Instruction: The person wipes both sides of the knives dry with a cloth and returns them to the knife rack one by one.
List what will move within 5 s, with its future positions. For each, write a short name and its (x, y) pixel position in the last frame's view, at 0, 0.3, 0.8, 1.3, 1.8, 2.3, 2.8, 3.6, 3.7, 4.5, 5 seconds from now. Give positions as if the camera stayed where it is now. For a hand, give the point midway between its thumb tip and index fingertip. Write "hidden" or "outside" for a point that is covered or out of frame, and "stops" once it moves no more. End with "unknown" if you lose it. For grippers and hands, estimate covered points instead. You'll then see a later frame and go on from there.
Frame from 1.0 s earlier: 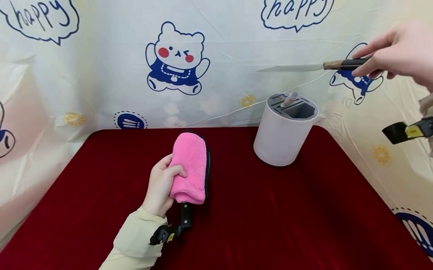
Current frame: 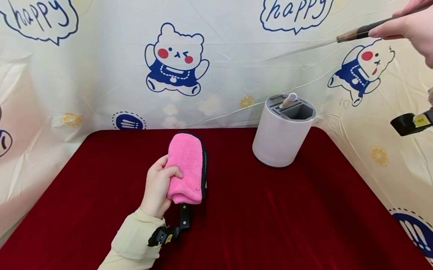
pink cloth with dark trim: (187, 168) (188, 169) (187, 170) (187, 171) (187, 171) (183, 171) (174, 169) (170, 170) (169, 170) (165, 168) (160, 169)
plain steel knife with dark brown handle: (332, 41) (326, 46) (324, 63) (321, 69) (306, 76) (295, 90) (293, 92) (291, 90) (290, 88) (287, 84) (287, 84)
left hand: (174, 165) (175, 165) (175, 166) (175, 166) (175, 167) (170, 166) (162, 166) (158, 167) (157, 166) (153, 165) (149, 166)
right hand: (380, 21) (374, 23) (368, 22) (356, 23) (324, 34) (304, 55) (294, 65) (290, 62) (291, 61) (277, 73) (229, 132)

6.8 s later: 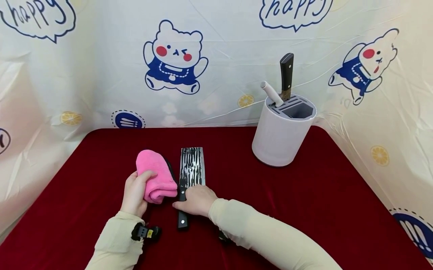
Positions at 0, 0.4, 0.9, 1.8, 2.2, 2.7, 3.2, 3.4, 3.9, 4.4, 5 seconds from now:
pink cloth with dark trim: (156, 175) (156, 175) (158, 172) (182, 167) (199, 176) (202, 178) (200, 174) (200, 175) (200, 173) (197, 171) (193, 169)
striped cleaver with black handle: (191, 174) (193, 172) (200, 169) (208, 172) (176, 152) (177, 152) (177, 149) (177, 150) (178, 149) (176, 149) (218, 171)
left hand: (146, 172) (149, 171) (151, 167) (174, 159) (188, 166) (190, 164) (185, 165) (185, 168) (186, 167) (182, 165) (178, 164)
right hand: (176, 208) (181, 204) (200, 195) (210, 199) (211, 197) (215, 198) (217, 196) stops

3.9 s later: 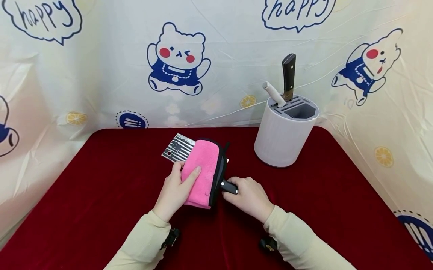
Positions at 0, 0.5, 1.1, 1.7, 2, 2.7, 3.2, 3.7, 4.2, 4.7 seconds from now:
pink cloth with dark trim: (203, 173) (200, 171) (196, 169) (191, 168) (190, 167) (184, 165) (178, 164) (173, 162) (170, 161) (173, 162)
striped cleaver with black handle: (181, 149) (179, 149) (220, 172) (217, 171) (217, 171) (213, 171) (211, 169) stops
left hand: (189, 167) (185, 165) (181, 164) (177, 162) (175, 162) (169, 160) (162, 158) (157, 157) (154, 156) (158, 157)
right hand: (220, 193) (222, 195) (222, 195) (223, 196) (223, 197) (224, 197) (224, 199) stops

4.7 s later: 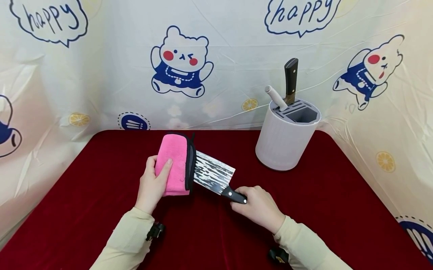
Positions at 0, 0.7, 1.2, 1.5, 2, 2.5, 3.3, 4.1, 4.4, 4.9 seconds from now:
pink cloth with dark trim: (175, 164) (185, 167) (191, 169) (192, 170) (195, 171) (202, 175) (208, 179) (212, 181) (205, 176) (193, 171)
striped cleaver with black handle: (210, 171) (215, 172) (218, 174) (219, 175) (221, 175) (225, 176) (185, 159) (186, 160) (185, 154) (221, 164)
left hand: (160, 158) (172, 161) (177, 163) (178, 163) (182, 164) (189, 167) (196, 171) (200, 172) (193, 170) (177, 166)
right hand: (228, 204) (227, 202) (227, 201) (227, 201) (226, 201) (226, 201) (226, 202) (225, 203) (226, 200) (230, 195)

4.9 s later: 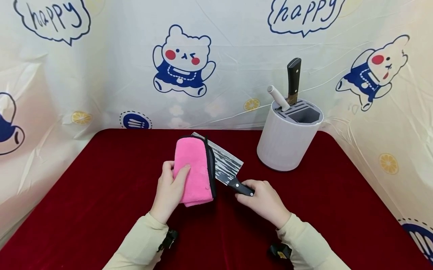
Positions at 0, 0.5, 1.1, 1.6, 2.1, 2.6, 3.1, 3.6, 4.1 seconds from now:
pink cloth with dark trim: (194, 170) (182, 166) (177, 164) (182, 163) (183, 163) (189, 163) (195, 164) (199, 166) (205, 168)
striped cleaver with black handle: (223, 164) (221, 155) (218, 150) (204, 160) (204, 162) (205, 159) stops
left hand: (178, 165) (162, 159) (160, 155) (156, 147) (162, 145) (179, 155) (184, 160) (188, 162) (192, 165)
right hand: (231, 195) (235, 189) (233, 187) (225, 197) (224, 201) (226, 197) (225, 195) stops

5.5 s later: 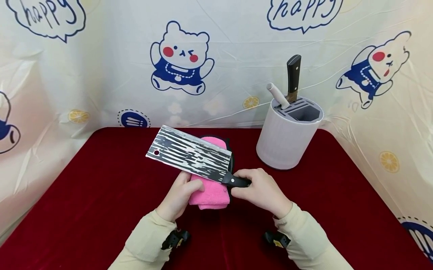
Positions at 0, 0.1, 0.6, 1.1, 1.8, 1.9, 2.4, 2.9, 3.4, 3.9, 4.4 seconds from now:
pink cloth with dark trim: (211, 173) (211, 173) (216, 175) (217, 173) (218, 173) (218, 174) (214, 173) (206, 169) (204, 167) (203, 167) (201, 165)
striped cleaver with black handle: (195, 157) (194, 157) (194, 158) (196, 155) (198, 155) (198, 156) (200, 156) (203, 155) (204, 154) (205, 156) (209, 154)
left hand: (200, 175) (200, 174) (204, 175) (205, 173) (205, 172) (205, 173) (202, 173) (195, 171) (192, 170) (191, 169) (189, 166)
right hand: (226, 188) (225, 188) (227, 187) (229, 185) (230, 185) (230, 185) (232, 187) (233, 186) (235, 186) (236, 185) (238, 184)

